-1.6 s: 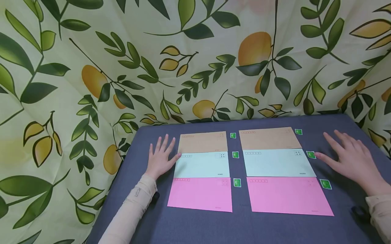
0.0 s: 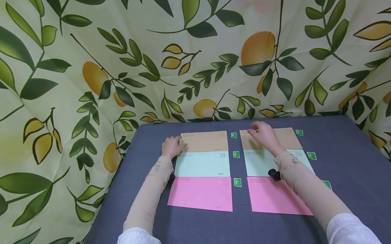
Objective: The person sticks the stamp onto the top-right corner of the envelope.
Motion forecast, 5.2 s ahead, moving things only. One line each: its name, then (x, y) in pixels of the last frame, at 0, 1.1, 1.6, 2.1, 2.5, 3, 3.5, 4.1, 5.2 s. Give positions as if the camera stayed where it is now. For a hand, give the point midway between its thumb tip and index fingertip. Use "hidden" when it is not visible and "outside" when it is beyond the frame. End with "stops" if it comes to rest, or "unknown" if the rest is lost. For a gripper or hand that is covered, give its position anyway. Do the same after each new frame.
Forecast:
green postage stamp: (234, 135) (234, 135) (233, 134) (232, 133) (221, 134) stops
right hand: (253, 128) (239, 134) (239, 134) (238, 130) (227, 129) (224, 130) (222, 131) (224, 129) (275, 122)

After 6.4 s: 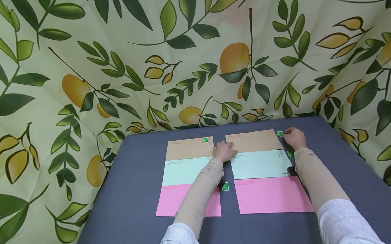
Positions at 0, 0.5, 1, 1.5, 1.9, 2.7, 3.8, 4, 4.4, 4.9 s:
green postage stamp: (280, 134) (279, 133) (280, 132) (271, 129) (266, 133) stops
left hand: (238, 147) (239, 148) (239, 148) (239, 147) (239, 147) (238, 147) (225, 146) (218, 147) (201, 156) (182, 167)
right hand: (291, 134) (288, 134) (288, 133) (279, 130) (273, 133) (270, 134) (252, 131) (243, 134) (229, 144) (225, 152)

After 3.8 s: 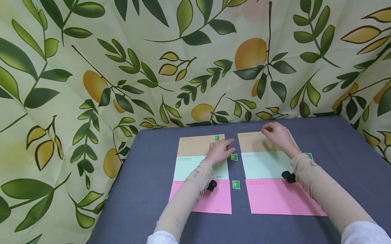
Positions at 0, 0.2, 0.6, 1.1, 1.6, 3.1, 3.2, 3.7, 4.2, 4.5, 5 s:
green postage stamp: (234, 157) (234, 157) (234, 157) (234, 157) (234, 157) (226, 153) (223, 154) (216, 158) stops
left hand: (237, 145) (231, 146) (212, 153) (194, 164) (186, 169) (182, 172) (182, 172) (181, 172) (181, 172) (182, 172) (184, 168)
right hand: (266, 131) (256, 133) (242, 142) (237, 151) (237, 154) (230, 150) (227, 150) (219, 154) (219, 155) (218, 155) (222, 151)

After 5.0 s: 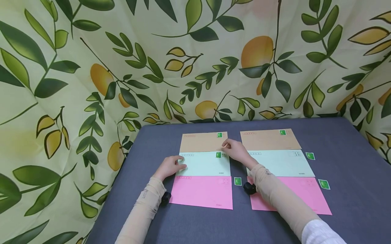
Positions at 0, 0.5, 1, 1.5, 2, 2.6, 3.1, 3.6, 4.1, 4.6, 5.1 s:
green postage stamp: (310, 156) (310, 156) (310, 156) (310, 156) (310, 155) (310, 155) (309, 155) (299, 149) (290, 152) stops
left hand: (187, 164) (210, 160) (238, 162) (257, 166) stops
right hand: (225, 148) (245, 147) (277, 145) (301, 147) (320, 154) (320, 157) (319, 156) (308, 149) (298, 152) (300, 153) (299, 155)

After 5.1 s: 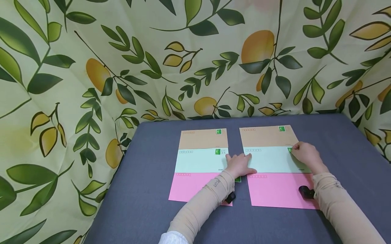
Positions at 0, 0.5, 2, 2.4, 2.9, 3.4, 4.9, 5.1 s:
green postage stamp: (238, 179) (238, 179) (238, 179) (238, 179) (238, 178) (239, 179) (223, 178) (221, 178)
left hand: (258, 164) (257, 164) (219, 173) (201, 183) (191, 189) (185, 190) (183, 193) (183, 193)
right hand: (298, 152) (297, 152) (259, 159) (246, 170) (239, 178) (241, 179) (226, 177) (223, 176)

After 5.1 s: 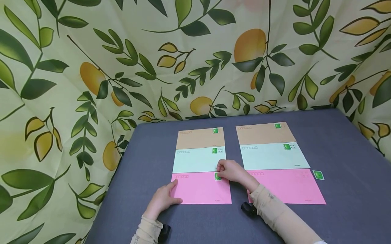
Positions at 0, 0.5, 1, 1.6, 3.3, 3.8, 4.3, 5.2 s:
green postage stamp: (318, 175) (318, 175) (318, 175) (318, 175) (316, 175) hidden hidden (298, 174)
left hand: (181, 192) (181, 192) (181, 189) (211, 173) (258, 185) (259, 188) stops
right hand: (220, 175) (220, 176) (220, 176) (237, 168) (325, 171) unknown

